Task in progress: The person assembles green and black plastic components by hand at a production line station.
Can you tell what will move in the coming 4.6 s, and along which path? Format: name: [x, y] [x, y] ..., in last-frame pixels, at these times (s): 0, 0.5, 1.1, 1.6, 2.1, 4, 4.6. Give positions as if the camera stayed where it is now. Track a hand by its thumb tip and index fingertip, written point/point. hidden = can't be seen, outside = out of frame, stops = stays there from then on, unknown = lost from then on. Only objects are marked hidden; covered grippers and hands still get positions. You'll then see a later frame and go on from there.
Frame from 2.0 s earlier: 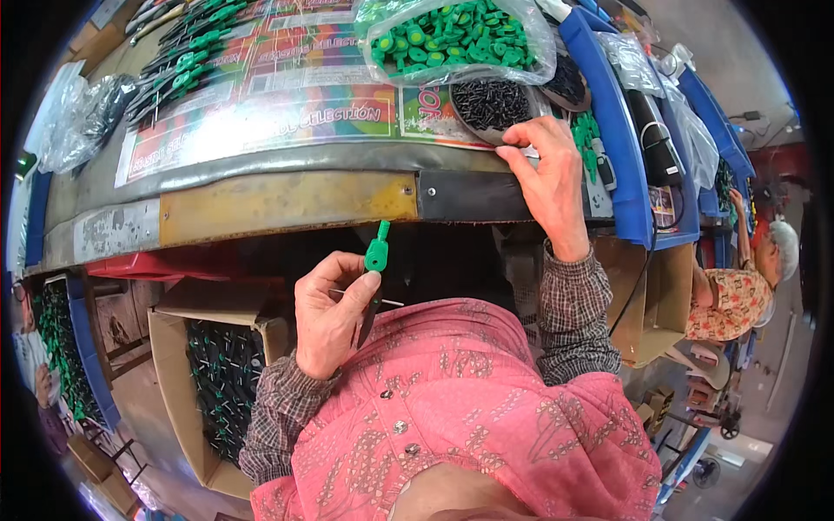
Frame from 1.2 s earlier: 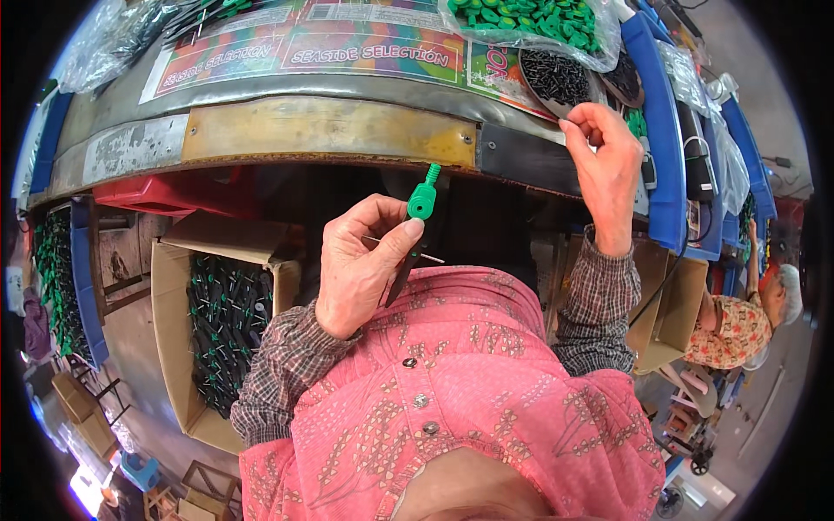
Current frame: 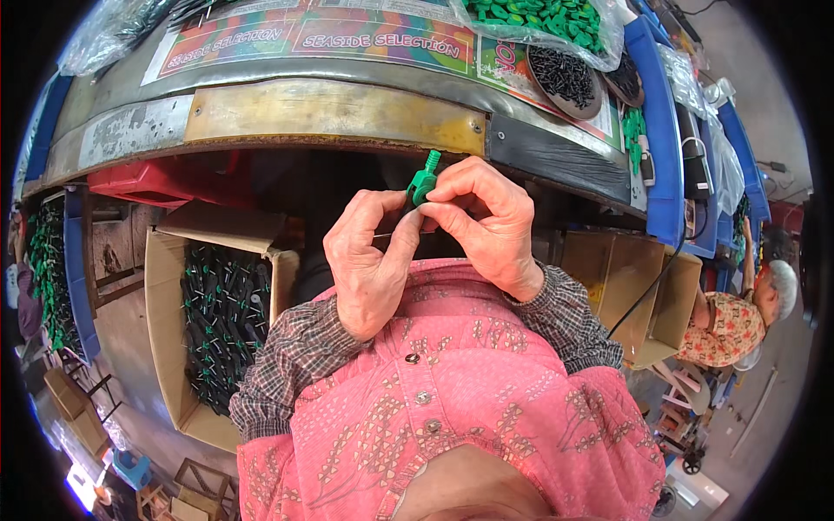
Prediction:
green and black plastic assembly: [418, 194] [419, 189] [424, 191] [429, 187] [413, 137] outside hidden
left hand: [418, 216]/[412, 203] [416, 213]/[414, 205] [420, 213]/[424, 211] [425, 216]/[419, 203] [386, 184]/[386, 133] outside [196, 68]/[203, 49]
right hand: [425, 212]/[434, 201] [425, 195]/[432, 173] [425, 198]/[422, 191] [420, 194]/[425, 191] [409, 142]/[415, 134] [392, 134]/[398, 124] [402, 122]/[405, 117]

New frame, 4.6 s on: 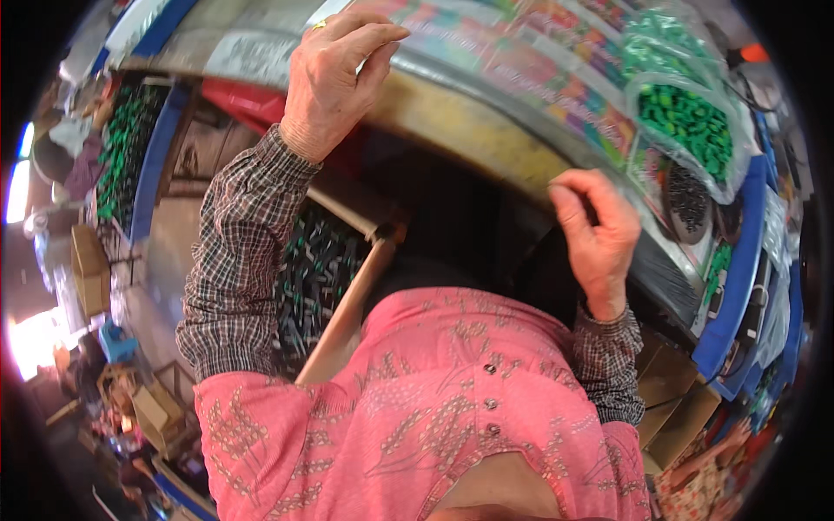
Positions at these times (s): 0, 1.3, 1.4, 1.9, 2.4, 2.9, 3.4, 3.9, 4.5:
black plastic arms with metal axle: hidden hidden hidden hidden hidden [306, 259] [518, 267] [533, 268] [540, 279]
left hand: [388, 42]/[402, 28] [227, 323]/[224, 315] [230, 323]/[226, 313] [246, 322]/[240, 308] [235, 313]/[229, 302] [290, 245]/[299, 227] [520, 239]/[527, 222] [539, 242]/[546, 224] [558, 252]/[558, 243]
right hand: [558, 190]/[562, 187] [576, 164]/[575, 154] [576, 164]/[575, 154] unknown

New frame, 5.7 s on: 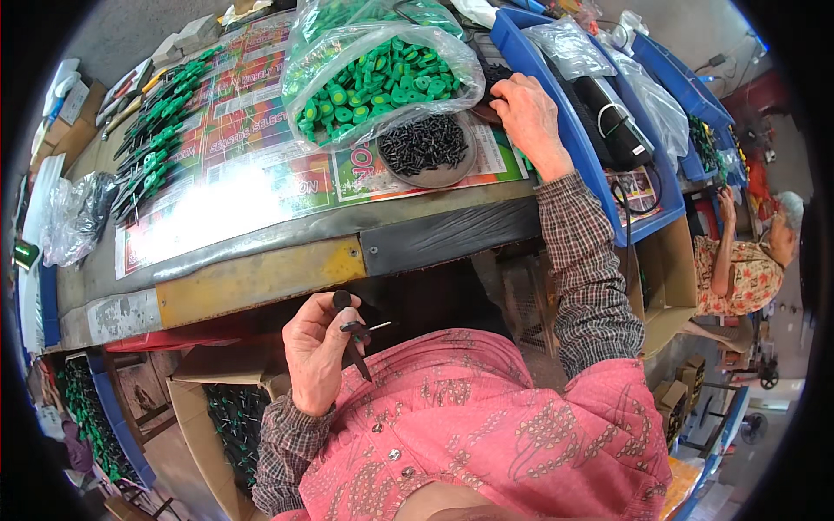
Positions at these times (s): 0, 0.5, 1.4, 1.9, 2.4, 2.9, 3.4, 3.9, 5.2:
black plastic arms with metal axle: [353, 336] [358, 339] [358, 340] [357, 344] [361, 342] [355, 350] [357, 354] stops
small wire spring: hidden hidden hidden hidden [403, 254] [360, 323] [357, 324] [352, 329] [351, 317]
left hand: [350, 311]/[354, 302] [355, 314]/[358, 305] [354, 314]/[359, 307] [353, 319]/[358, 311] [361, 320]/[363, 309] [358, 328]/[358, 320] [359, 335]/[356, 324] [368, 342]/[366, 336] [356, 333]/[363, 334]
right hand: [497, 103]/[497, 93] [505, 96]/[507, 90] [504, 108]/[509, 106] [504, 120]/[501, 109] [412, 250]/[407, 241] [368, 321]/[367, 312] [362, 319]/[365, 314] stops

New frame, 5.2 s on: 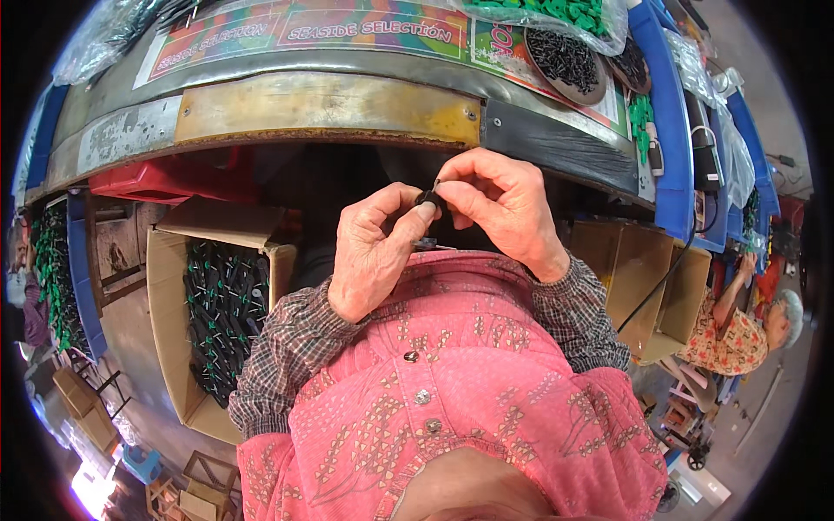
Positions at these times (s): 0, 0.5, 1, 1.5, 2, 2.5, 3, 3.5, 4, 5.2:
black plastic arms with metal axle: [424, 240] [406, 226] [409, 230] [410, 228] [408, 229] [410, 231] [412, 244] [412, 238] [409, 221] [394, 209]
small wire spring: [434, 189] [418, 168] [414, 169] [415, 167] [413, 169] [415, 176] [418, 186] [420, 198] [429, 171] [413, 166]
left hand: [429, 210]/[434, 215] [410, 193]/[424, 188] [402, 197]/[419, 189] [403, 199]/[413, 185] [404, 200]/[415, 183] [406, 204]/[417, 195] [417, 219]/[426, 212] [416, 220]/[414, 214] [414, 209]/[416, 202] [399, 198]/[398, 192]
right hand: [443, 194]/[442, 192] [420, 238]/[424, 208] [421, 221]/[420, 212] [420, 219]/[415, 209] [417, 219]/[413, 214] [430, 207]/[428, 201] [425, 193]/[421, 192] [429, 205]/[430, 199] [466, 139]/[472, 131] outside

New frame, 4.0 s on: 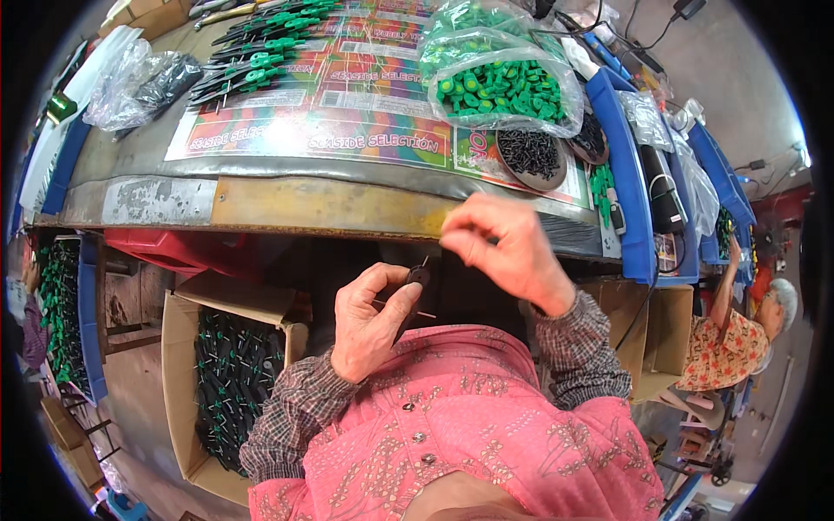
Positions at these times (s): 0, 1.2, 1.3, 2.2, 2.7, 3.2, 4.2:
black plastic arms with metal axle: [410, 302] [399, 293] [399, 295] [417, 317] [428, 313] stops
green threaded plastic connector: hidden hidden hidden [448, 263] [453, 277] [452, 279] [453, 284]
left hand: [415, 292]/[416, 287] [402, 284]/[400, 280] [403, 287]/[402, 283] [422, 301]/[427, 295] [431, 312]/[433, 305] stops
right hand: [452, 237]/[456, 229] [487, 89]/[485, 75] [488, 91]/[486, 75] [463, 253]/[448, 242] [466, 260]/[451, 259] [466, 268]/[453, 266] [467, 271]/[452, 269]

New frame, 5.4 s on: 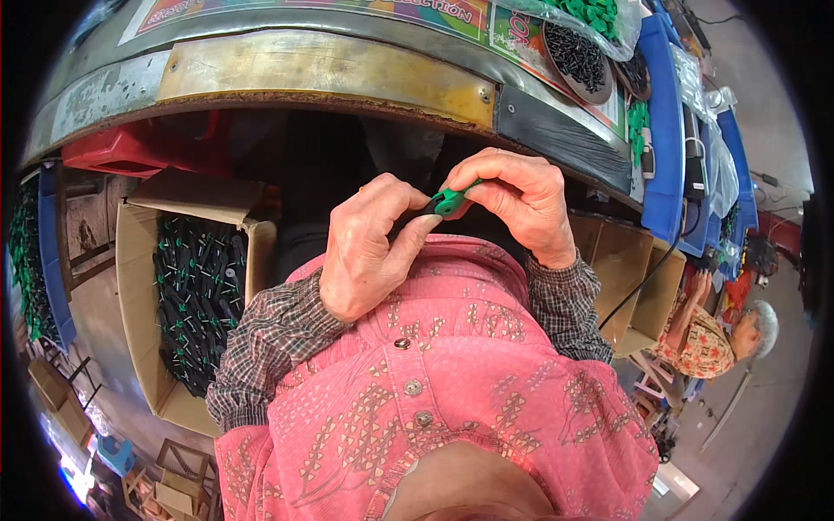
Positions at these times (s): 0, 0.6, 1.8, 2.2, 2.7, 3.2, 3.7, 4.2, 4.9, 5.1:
black plastic arms with metal axle: [424, 214] [416, 242] [410, 217] [411, 205] [420, 199] [418, 180] [428, 184] [412, 156] [401, 168] [406, 166]
green threaded plastic connector: [451, 201] [443, 192] [436, 163] [434, 151] [441, 146] [439, 115] [449, 120] [442, 124] [445, 124] [448, 128]
small black pin: hidden hidden hidden hidden [574, 90] [568, 93] [463, 141] [448, 144] hidden hidden
left hand: [426, 217]/[423, 205] [430, 215]/[428, 220] [423, 192]/[419, 192] [423, 179]/[419, 179] [431, 171]/[427, 171] [427, 144]/[427, 146] [440, 154]/[434, 152] [424, 163]/[414, 148] [416, 161]/[415, 137] [422, 159]/[415, 147]
right hand: [468, 189]/[456, 182] [450, 169]/[440, 176] [536, 126]/[545, 105] [579, 100]/[599, 81] [576, 102]/[587, 89] [575, 102]/[583, 99] [467, 149]/[486, 135] [450, 159]/[472, 144] [434, 158]/[460, 142] [448, 146]/[456, 124]

